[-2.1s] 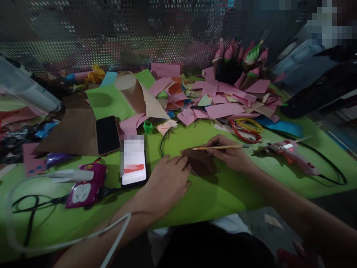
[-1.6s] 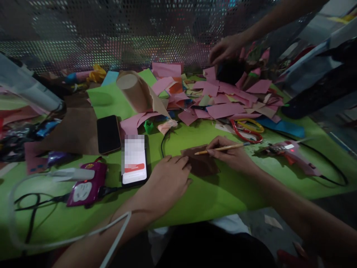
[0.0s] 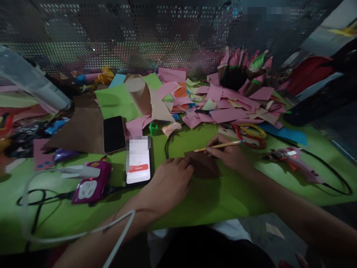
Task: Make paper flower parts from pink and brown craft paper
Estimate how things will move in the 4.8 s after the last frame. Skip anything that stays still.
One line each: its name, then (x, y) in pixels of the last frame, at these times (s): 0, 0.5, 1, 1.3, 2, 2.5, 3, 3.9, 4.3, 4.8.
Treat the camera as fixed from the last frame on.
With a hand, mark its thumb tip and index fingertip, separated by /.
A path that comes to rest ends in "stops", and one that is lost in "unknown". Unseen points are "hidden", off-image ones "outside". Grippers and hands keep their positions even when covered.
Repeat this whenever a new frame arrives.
yellow wooden pencil: (220, 146) (222, 154) (220, 158) (218, 147) (218, 154) (219, 148) (217, 147) (218, 155) (215, 148) (216, 152)
right hand: (205, 149)/(210, 150) (211, 164)/(213, 162) (210, 164)/(212, 162) (204, 149)/(207, 150) (205, 163)/(208, 161) (204, 153)/(208, 153) (202, 151)/(206, 152) (203, 161)/(207, 160) (199, 150)/(204, 150) (200, 156)/(205, 156)

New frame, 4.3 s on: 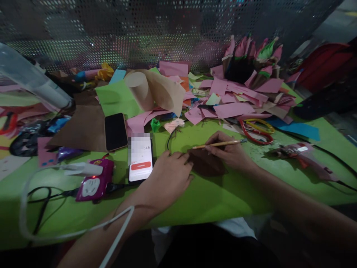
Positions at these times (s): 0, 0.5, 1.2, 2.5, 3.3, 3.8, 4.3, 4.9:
yellow wooden pencil: (219, 144) (221, 148) (219, 146) (233, 145) (215, 155) (225, 152) (245, 148) (218, 160)
left hand: (191, 175)/(191, 168) (191, 173)/(189, 167) (189, 174)/(188, 168) (192, 178)/(189, 170) (198, 184)/(195, 175) (200, 186)/(196, 171) (199, 188)/(200, 171) (204, 195)/(198, 177)
right hand: (203, 146)/(208, 147) (204, 153)/(209, 153) (205, 150)/(209, 150) (213, 150)/(213, 149) (204, 154)/(207, 155) (214, 151)/(217, 153) (231, 145)/(232, 147) (206, 161)/(208, 162)

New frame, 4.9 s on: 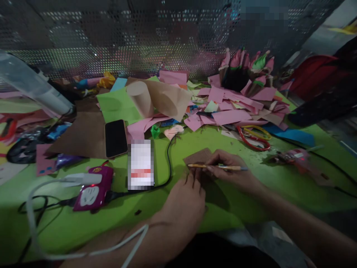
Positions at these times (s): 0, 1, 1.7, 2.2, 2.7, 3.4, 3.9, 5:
yellow wooden pencil: (218, 167) (241, 155) (220, 169) (239, 157) (241, 161) (231, 167) (246, 157) (243, 162)
left hand: (204, 203)/(199, 184) (206, 205)/(200, 180) (210, 213)/(203, 191) (209, 210)/(203, 185) (211, 212)/(204, 189) (211, 215)/(204, 190) (209, 215)/(205, 190) (211, 215)/(206, 193)
right hand: (206, 168)/(208, 169) (228, 153)/(229, 156) (209, 170)/(210, 173) (227, 156)/(229, 159) (226, 158)/(228, 162) (219, 166)/(220, 169) (233, 156)/(235, 158) (229, 161)/(231, 165)

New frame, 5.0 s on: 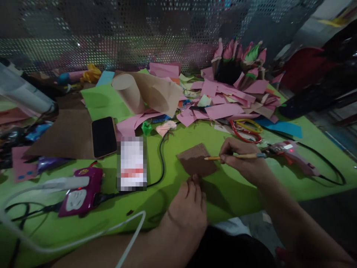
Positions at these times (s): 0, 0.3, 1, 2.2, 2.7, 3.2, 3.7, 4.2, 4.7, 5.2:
yellow wooden pencil: (235, 157) (242, 154) (223, 169) (235, 165) (228, 170) (246, 155) (233, 169) (238, 164) (248, 156) (253, 155)
left hand: (205, 210)/(200, 189) (204, 209)/(200, 188) (204, 209)/(199, 192) (178, 170)/(184, 159) (181, 175)/(188, 164) stops
right hand: (222, 156)/(223, 160) (228, 152)/(229, 156) (212, 170)/(213, 173) (220, 167)/(223, 171) (215, 171)/(217, 175) (232, 156)/(234, 159) (218, 171)/(221, 175) (225, 165)/(227, 169) (237, 159)/(238, 162) (237, 158)/(239, 160)

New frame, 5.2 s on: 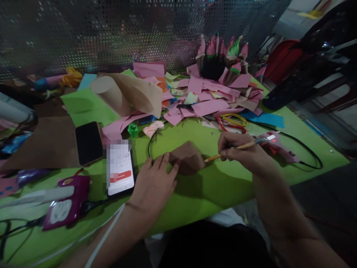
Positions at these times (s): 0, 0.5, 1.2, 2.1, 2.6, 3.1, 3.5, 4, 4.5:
yellow wooden pencil: (235, 150) (223, 142) (203, 139) stops
small brown paper piece: (187, 157) (178, 147) (174, 143) stops
left hand: (172, 177)/(176, 162) (174, 168)/(170, 150) (213, 196)/(201, 172) (208, 188)/(201, 172) (209, 184)/(200, 169) (212, 187)/(201, 169) (210, 185)/(202, 170) (219, 188)/(208, 172) (275, 226)/(264, 201)
right hand: (222, 153)/(224, 156) (211, 142)/(205, 140) (213, 148)/(200, 136) (229, 173)/(218, 161) (232, 175)/(220, 162) (233, 175)/(220, 164) (232, 175)/(219, 163) (234, 176)/(222, 164) (253, 164)/(247, 160)

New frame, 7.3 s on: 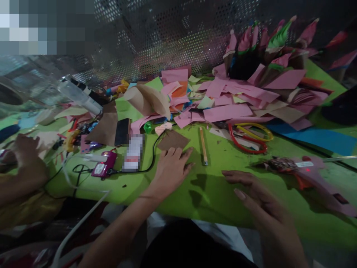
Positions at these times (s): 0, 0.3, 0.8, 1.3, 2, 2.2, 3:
left hand: (191, 164)/(191, 150) (193, 161)/(192, 148) (192, 162)/(191, 149) (194, 162)/(192, 150) (194, 162)/(192, 150) (193, 164)/(192, 152) (198, 183)/(203, 175)

